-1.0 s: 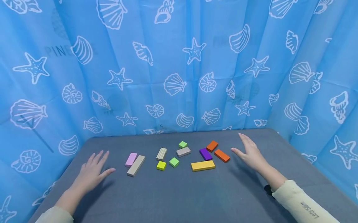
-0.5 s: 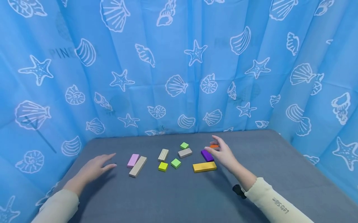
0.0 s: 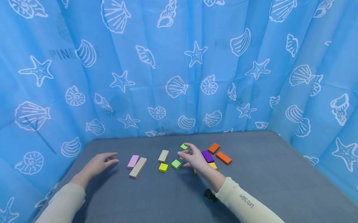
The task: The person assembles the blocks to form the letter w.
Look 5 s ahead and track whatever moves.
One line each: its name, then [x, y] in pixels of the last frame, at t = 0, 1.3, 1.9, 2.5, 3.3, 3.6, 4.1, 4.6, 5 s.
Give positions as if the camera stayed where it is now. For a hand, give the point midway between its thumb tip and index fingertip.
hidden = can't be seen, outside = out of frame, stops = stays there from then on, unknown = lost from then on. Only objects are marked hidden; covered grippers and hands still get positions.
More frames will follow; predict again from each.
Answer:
pink block: [133, 162] [133, 162] [133, 162] [130, 163] [128, 166] [132, 168] [132, 169] [137, 170] [143, 169]
long wooden block: [138, 167] [138, 167] [138, 168] [140, 173] [144, 176] [147, 176] [150, 180] [155, 184] [157, 187]
left hand: [121, 158] [132, 156] [138, 158] [133, 162] [131, 167] [133, 167] [135, 167] [141, 168] [146, 167]
right hand: [184, 148] [151, 157] [144, 160] [144, 168] [145, 173] [149, 171] [153, 175] [157, 178] [159, 181]

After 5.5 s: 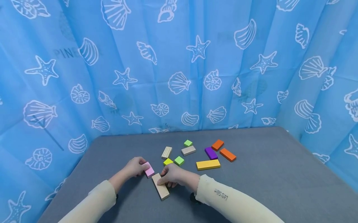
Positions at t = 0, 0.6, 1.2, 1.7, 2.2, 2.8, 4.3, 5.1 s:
green square block: [179, 160] [179, 160] [179, 160] [179, 160] [179, 160] hidden [179, 166] [179, 186]
left hand: [151, 166] [151, 169] [152, 170] [152, 169] [153, 167] [157, 173] stops
right hand: [164, 181] [164, 183] [164, 184] [163, 184] [163, 183] [169, 173] [182, 168] [182, 186]

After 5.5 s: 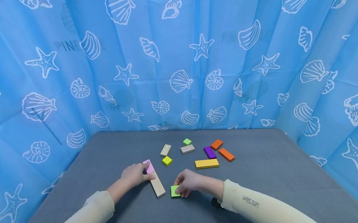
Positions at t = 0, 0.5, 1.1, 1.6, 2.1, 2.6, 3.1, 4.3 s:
green square block: [176, 191] [174, 194] [170, 197] stops
right hand: [178, 191] [177, 192] [174, 195] [174, 193] [184, 162] [190, 150] [191, 152] [194, 148]

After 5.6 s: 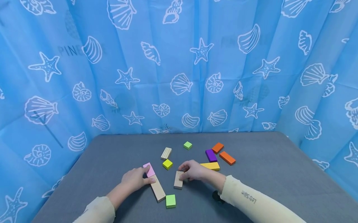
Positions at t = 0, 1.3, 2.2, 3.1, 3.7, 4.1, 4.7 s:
short plain wooden block: [179, 179] [179, 186] stops
right hand: [182, 175] [182, 186] [183, 188] [180, 167] [172, 148] [170, 153] [174, 149]

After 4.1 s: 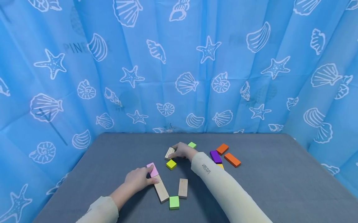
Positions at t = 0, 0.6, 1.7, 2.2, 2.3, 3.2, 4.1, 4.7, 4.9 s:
striped wooden block: [169, 153] [175, 151] [185, 165] [185, 170] stops
right hand: [174, 153] [178, 150] [188, 163] [188, 168] [187, 168] [186, 171] [182, 160] [175, 164] [177, 164]

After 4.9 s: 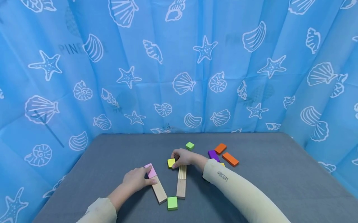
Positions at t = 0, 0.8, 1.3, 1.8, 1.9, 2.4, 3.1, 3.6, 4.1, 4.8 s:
yellow square block: [171, 163] [173, 161] [186, 159] [193, 162] [193, 163] stops
left hand: [157, 175] [157, 176] [173, 175] [188, 180] stops
right hand: [175, 164] [179, 161] [191, 158] [197, 162] [196, 162] [194, 161] [193, 162] [203, 149] [214, 150] [216, 156]

